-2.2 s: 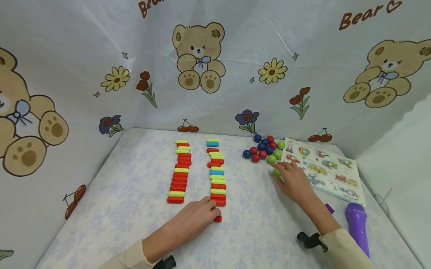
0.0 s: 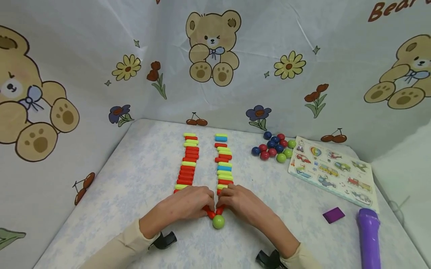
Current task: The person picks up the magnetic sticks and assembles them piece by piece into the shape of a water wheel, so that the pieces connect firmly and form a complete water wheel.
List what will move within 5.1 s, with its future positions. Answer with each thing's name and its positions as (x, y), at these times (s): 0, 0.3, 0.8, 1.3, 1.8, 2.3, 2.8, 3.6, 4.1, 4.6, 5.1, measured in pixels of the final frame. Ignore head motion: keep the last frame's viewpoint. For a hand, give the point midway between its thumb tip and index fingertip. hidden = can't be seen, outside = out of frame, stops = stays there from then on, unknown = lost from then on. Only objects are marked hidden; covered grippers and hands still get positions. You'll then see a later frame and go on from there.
red magnetic stick: (209, 213) (209, 214) (210, 216) (210, 216) (211, 217) (211, 217) hidden hidden (210, 229) (215, 231) (218, 232)
red magnetic stick: (220, 210) (219, 211) (220, 208) hidden hidden hidden hidden hidden hidden (206, 227) (208, 227)
red magnetic stick: (220, 192) (220, 192) (224, 194) (232, 203) (227, 209) (227, 207) (223, 205) hidden hidden hidden hidden
yellow-green magnetic stick: (222, 187) (222, 187) (222, 187) (222, 187) (222, 187) (227, 190) (236, 198) (230, 206) (229, 206) (223, 202) (224, 203)
red magnetic stick: (225, 182) (225, 182) (225, 182) (225, 182) (225, 182) (225, 182) (225, 182) (225, 182) (234, 189) (237, 198) (231, 205)
left hand: (213, 217) (212, 218) (219, 228) (221, 225) (221, 226) (222, 226) (223, 225) (225, 222) (227, 221) stops
right hand: (223, 210) (223, 211) (230, 198) (236, 202) (232, 208) (232, 197) (240, 201) (234, 205) (239, 192) (241, 201) (235, 208)

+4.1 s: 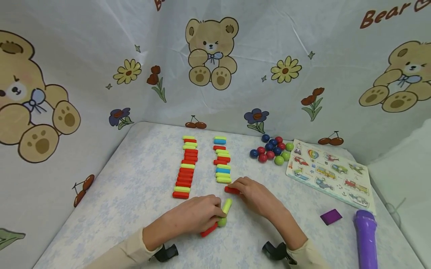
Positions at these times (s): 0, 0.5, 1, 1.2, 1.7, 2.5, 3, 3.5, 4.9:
red magnetic stick: (209, 230) (214, 232) (217, 233) (217, 233) (223, 233) (227, 226) (226, 227) (222, 229) (222, 231)
red magnetic stick: (232, 191) (235, 200) (229, 207) (230, 205) (225, 202) (221, 196) (223, 197) (226, 199) (229, 200)
yellow-green magnetic stick: (224, 180) (224, 180) (224, 180) (224, 180) (231, 185) (231, 204) (233, 205) (235, 209) (237, 212)
green magnetic ball: (222, 221) (222, 219) (223, 218) (223, 218) (223, 217) stops
green magnetic ball: (279, 161) (279, 161) (279, 161) (279, 161) (279, 161) (279, 161) (279, 161) (278, 161) (233, 189)
right hand: (237, 194) (239, 202) (233, 210) (232, 203) (236, 191) (235, 207) (248, 186) (282, 164) (238, 191)

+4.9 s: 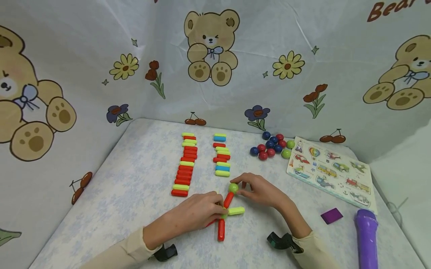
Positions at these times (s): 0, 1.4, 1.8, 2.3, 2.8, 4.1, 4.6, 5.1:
red magnetic stick: (221, 230) (235, 228) (236, 227) (237, 226) (238, 224) (242, 215) stops
red magnetic stick: (210, 223) (221, 234) (224, 234) (224, 234) (226, 233) (240, 231) stops
red magnetic stick: hidden (210, 228) (211, 228) (212, 227) (213, 228) (227, 235) stops
yellow-green magnetic stick: (236, 211) (231, 204) (229, 202) (229, 202) (227, 201) hidden (223, 210) (222, 207)
green magnetic ball: (233, 188) (214, 191) (210, 191) (209, 189) (207, 189) hidden hidden hidden
red magnetic ball: (263, 155) (260, 161) (253, 167) (235, 187) (229, 187) (216, 191) (214, 190) (214, 187)
blue magnetic ball: (254, 151) (254, 151) (254, 151) (254, 151) (254, 151) (254, 151) (250, 161) (251, 175)
right hand: (237, 190) (266, 162) (257, 167) (238, 188) (233, 189) (256, 152) (251, 163) (253, 176)

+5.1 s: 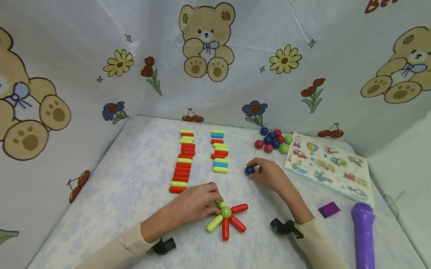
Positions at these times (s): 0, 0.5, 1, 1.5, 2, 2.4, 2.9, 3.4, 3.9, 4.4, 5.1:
red magnetic stick: (239, 208) (239, 208) (238, 207) (234, 198) (229, 197) (227, 196) (223, 194) (218, 190) (217, 189) (218, 193) hidden
red magnetic stick: (238, 223) (237, 223) (237, 222) (237, 219) (240, 218) (239, 215) (238, 211) (234, 203) (234, 200) (232, 195) (227, 196)
red magnetic stick: (226, 229) (226, 229) (225, 229) (227, 226) (231, 229) (232, 226) (233, 223) (232, 216) (233, 212) (237, 213) (237, 214)
yellow-green magnetic stick: (215, 223) (214, 224) (214, 223) (215, 222) (219, 229) (219, 228) (221, 227) (222, 222) (223, 220) (229, 222) (231, 225)
red magnetic stick: hidden hidden hidden hidden hidden hidden hidden hidden (207, 224) (216, 220) (218, 226)
green magnetic ball: (226, 212) (226, 212) (226, 212) (226, 211) (227, 214) (226, 213) (225, 211) (222, 205) (221, 203) (224, 207) (224, 211)
green magnetic ball: hidden hidden hidden hidden hidden hidden (197, 232) (199, 231) (200, 230) (208, 236) (214, 244)
red magnetic ball: (211, 184) (212, 185) (210, 186) (208, 186) (203, 192) (200, 191) hidden hidden hidden hidden hidden
blue magnetic ball: (249, 171) (251, 183) (250, 193) (241, 188) (231, 186) (228, 184) (222, 182) (215, 179) (214, 178) (211, 181) (205, 185)
red magnetic ball: (259, 144) (259, 144) (259, 144) (259, 144) (259, 144) (257, 145) (252, 153) (247, 178) (247, 194) (239, 186) (228, 185)
left hand: (224, 211) (228, 216) (230, 217) (229, 215) (230, 219) (230, 216) (228, 215) (226, 210) (226, 208) (226, 211) (227, 215)
right hand: (251, 172) (253, 185) (253, 196) (244, 191) (235, 185) (257, 149) (254, 155) (250, 180) (249, 196) (243, 187) (265, 153)

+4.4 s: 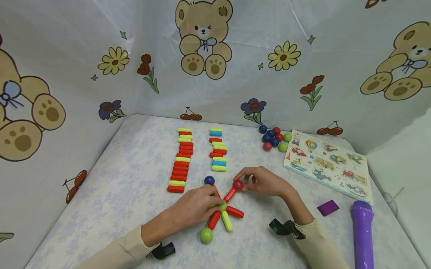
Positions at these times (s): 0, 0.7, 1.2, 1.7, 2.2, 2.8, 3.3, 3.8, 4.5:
red magnetic stick: (230, 194) (225, 195) (221, 194) (220, 194) (218, 192) (217, 191) hidden hidden hidden
red magnetic stick: (235, 212) (236, 213) (235, 209) (234, 207) (232, 204) (232, 198) (229, 195) stops
yellow-green magnetic stick: (227, 221) (229, 225) (231, 221) (232, 220) (230, 216) (232, 213) (234, 210) stops
red magnetic stick: (214, 220) (217, 226) (220, 226) (220, 226) (218, 223) (222, 222) (226, 222) (227, 222) (229, 219)
yellow-green magnetic stick: hidden hidden hidden hidden (206, 219) (210, 218) (214, 221) stops
green magnetic ball: (206, 235) (212, 243) (218, 244) (220, 243) (218, 241) (225, 240) (234, 238) (234, 238) (239, 235)
red magnetic ball: hidden hidden (195, 230) (196, 231) (194, 228) (199, 230) (208, 238) (208, 238) (213, 239)
blue magnetic ball: (209, 181) (204, 185) (199, 187) (197, 188) (194, 187) hidden hidden hidden hidden
red magnetic ball: (238, 185) (226, 184) (220, 182) (218, 182) (217, 180) (213, 180) (206, 182) stops
red magnetic ball: (267, 146) (267, 148) (267, 148) (266, 153) (250, 187) (243, 192) (236, 186) (235, 186) (233, 183)
green magnetic ball: (283, 146) (283, 146) (283, 146) (283, 146) (283, 146) (283, 146) (283, 146) (283, 146) (277, 158)
right hand: (241, 186) (264, 152) (270, 150) (268, 153) (252, 188) (246, 194) (240, 187) (262, 159) (276, 158)

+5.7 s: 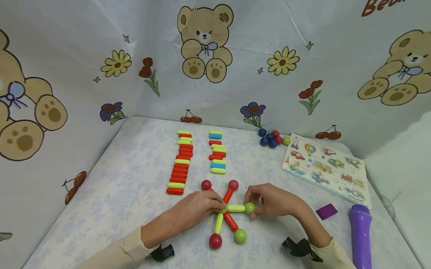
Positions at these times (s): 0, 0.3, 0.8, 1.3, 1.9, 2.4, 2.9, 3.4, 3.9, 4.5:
red magnetic stick: (211, 191) (215, 196) (215, 196) (215, 196) (215, 196) (215, 196) (215, 196) (221, 194) stops
red magnetic stick: (228, 195) (229, 196) (229, 196) (229, 196) (229, 196) (229, 196) (229, 196) (234, 200) stops
green magnetic ball: (240, 236) (240, 237) (240, 237) (240, 237) (240, 237) (240, 237) (240, 237) (231, 243) stops
red magnetic ball: (215, 241) (215, 241) (215, 241) (215, 241) (215, 241) (215, 241) (215, 241) (205, 236) stops
blue magnetic ball: hidden (193, 210) (193, 210) (193, 210) (193, 210) (193, 210) (193, 210) (196, 200) (196, 199) hidden
red magnetic ball: (206, 185) (208, 184) (208, 184) (208, 184) (208, 184) (208, 184) (208, 184) (220, 182) stops
red magnetic ball: (233, 185) (234, 185) (234, 185) (234, 185) (234, 185) (234, 185) (236, 187) (243, 192) (243, 194) hidden
green magnetic ball: (250, 208) (249, 208) (251, 209) (251, 209) (251, 209) (251, 209) (251, 209) (250, 221) stops
red magnetic stick: (175, 191) (175, 192) (176, 192) (215, 182) (218, 183) (220, 185) (224, 185) (231, 187) (232, 188) (228, 187)
yellow-green magnetic stick: (176, 185) (176, 185) (176, 185) (176, 185) (176, 185) (176, 185) (178, 185) (180, 185) (191, 183) (206, 186)
left hand: (225, 212) (198, 196) (178, 197) (217, 186) (221, 187) (224, 188) (210, 181) (181, 193) (194, 187) (211, 190)
right hand: (251, 211) (249, 206) (236, 187) (236, 186) (237, 187) (236, 188) (237, 190) (245, 196) (244, 195) (225, 186)

